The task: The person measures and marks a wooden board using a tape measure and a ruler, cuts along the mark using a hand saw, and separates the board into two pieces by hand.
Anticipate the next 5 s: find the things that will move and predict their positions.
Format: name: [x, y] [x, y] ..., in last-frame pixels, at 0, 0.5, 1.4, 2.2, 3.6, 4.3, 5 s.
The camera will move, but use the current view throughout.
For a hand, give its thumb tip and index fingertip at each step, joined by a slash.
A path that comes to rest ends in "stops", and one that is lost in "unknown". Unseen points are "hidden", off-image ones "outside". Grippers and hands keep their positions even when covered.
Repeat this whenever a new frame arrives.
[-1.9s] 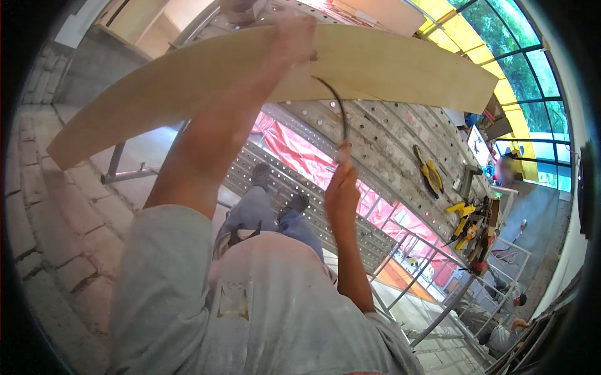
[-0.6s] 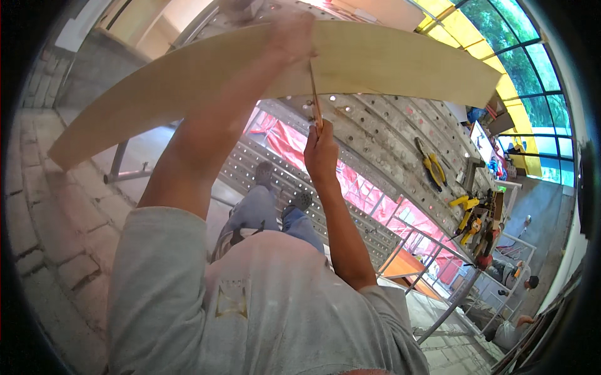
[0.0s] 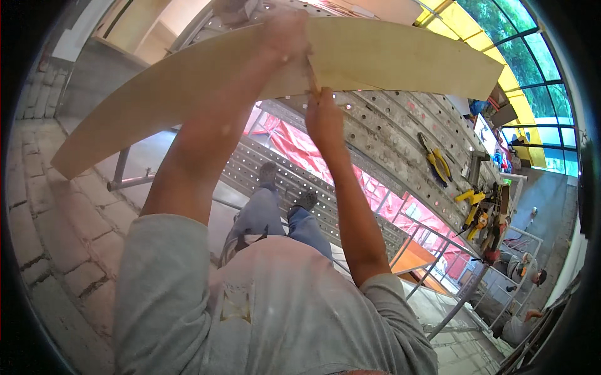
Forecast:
hand saw with orange handle: [313, 79] [313, 83] [316, 121] [313, 102] [304, 90] [301, 88] [317, 117]
long plywood board: [261, 58] [264, 57] [259, 60] [258, 62] [300, 61] [299, 54] [288, 53]
left hand: [313, 49]/[302, 22] [315, 51]/[306, 23] [311, 50]/[301, 23] [309, 49]/[299, 23] [288, 40]/[286, 19] [291, 41]/[289, 18] [294, 42]/[291, 16]
right hand: [310, 103]/[319, 97] [312, 100]/[318, 96] [317, 151]/[323, 144] [316, 135]/[324, 129] [301, 107]/[310, 102] [297, 110]/[304, 105] [315, 144]/[322, 141]

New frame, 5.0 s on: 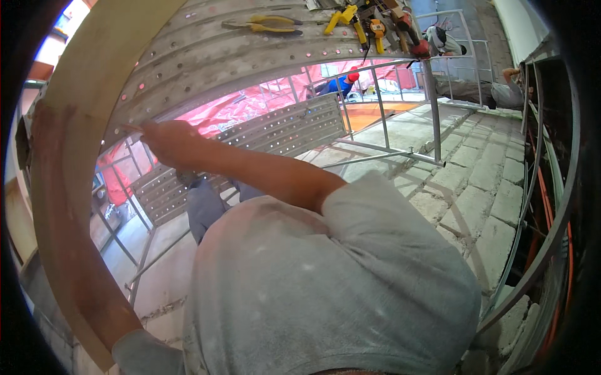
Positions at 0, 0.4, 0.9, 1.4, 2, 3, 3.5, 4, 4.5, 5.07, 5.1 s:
hand saw with orange handle: [127, 128] [111, 123] [95, 114] [128, 145] [97, 135] [91, 136] [117, 147] [84, 144] [86, 137] [84, 142] [87, 146]
long plywood board: [77, 114] [82, 106] [76, 103] [69, 146] [63, 146] [67, 149] [68, 153] stops
left hand: [70, 105]/[52, 96] [73, 102]/[54, 94] [74, 102]/[53, 93] [78, 100]/[51, 99] stops
right hand: [148, 144]/[152, 134] [132, 140]/[135, 134] [124, 135]/[120, 125] [183, 147]/[162, 131] [152, 137]/[147, 122] [128, 133]/[131, 122] [174, 145]/[170, 134] [137, 131]/[138, 123] [122, 129]/[123, 119] [136, 129]/[136, 117] [149, 135]/[148, 123]

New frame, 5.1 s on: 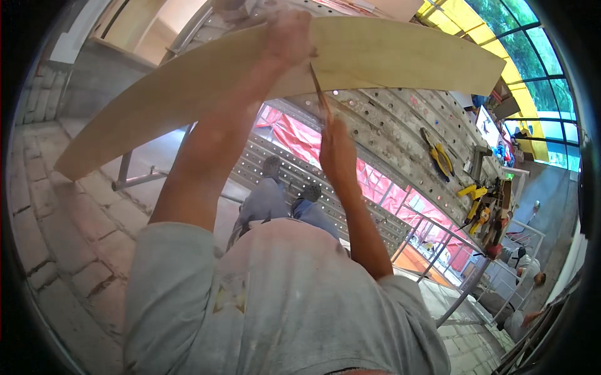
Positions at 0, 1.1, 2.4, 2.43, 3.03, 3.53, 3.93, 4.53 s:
hand saw with orange handle: [321, 97] [318, 101] [475, 171] [475, 170] [467, 177] [467, 177] hidden hidden
long plywood board: [263, 59] [260, 61] [300, 69] [299, 68] [293, 72] [315, 74] [320, 79] [309, 74]
left hand: [318, 52]/[308, 18] [322, 51]/[311, 22] [310, 54]/[309, 33] [310, 55]/[309, 36] [316, 54]/[312, 33] [319, 65]/[309, 50] [315, 76]/[308, 63] [283, 103]/[292, 74]
right hand: [325, 134]/[332, 127] [315, 120]/[323, 112] [450, 182]/[459, 177] [450, 180]/[459, 176] [464, 98]/[455, 93] [476, 90]/[475, 86] [481, 83]/[490, 82] [485, 93]/[478, 87]

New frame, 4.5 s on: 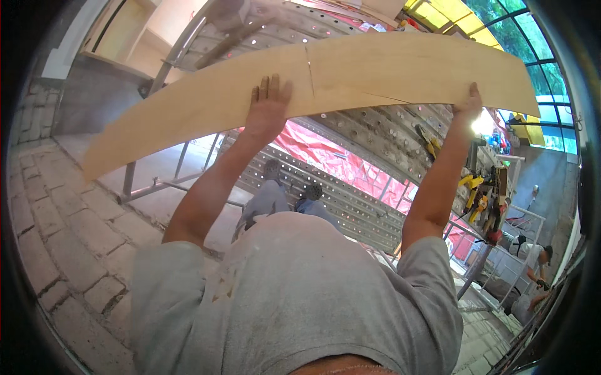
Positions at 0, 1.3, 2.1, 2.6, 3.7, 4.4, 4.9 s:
long plywood board: [305, 80] [322, 94] [207, 123] [215, 102] [235, 109] [259, 110] [262, 114]
shorter plywood piece: hidden hidden [390, 48] [459, 123] [466, 211] [448, 276] [405, 275]
left hand: [283, 110]/[289, 82] [301, 123]/[315, 103] [273, 140]/[289, 116] [295, 120]/[309, 103] [366, 122]/[367, 106] [354, 79]/[348, 78] [357, 76]/[348, 66]
right hand: [475, 85]/[469, 79] [493, 71]/[495, 69] [461, 38]/[460, 36] [512, 105]/[506, 100] [488, 219]/[489, 211] [430, 290]/[432, 290] [383, 281]/[386, 283]

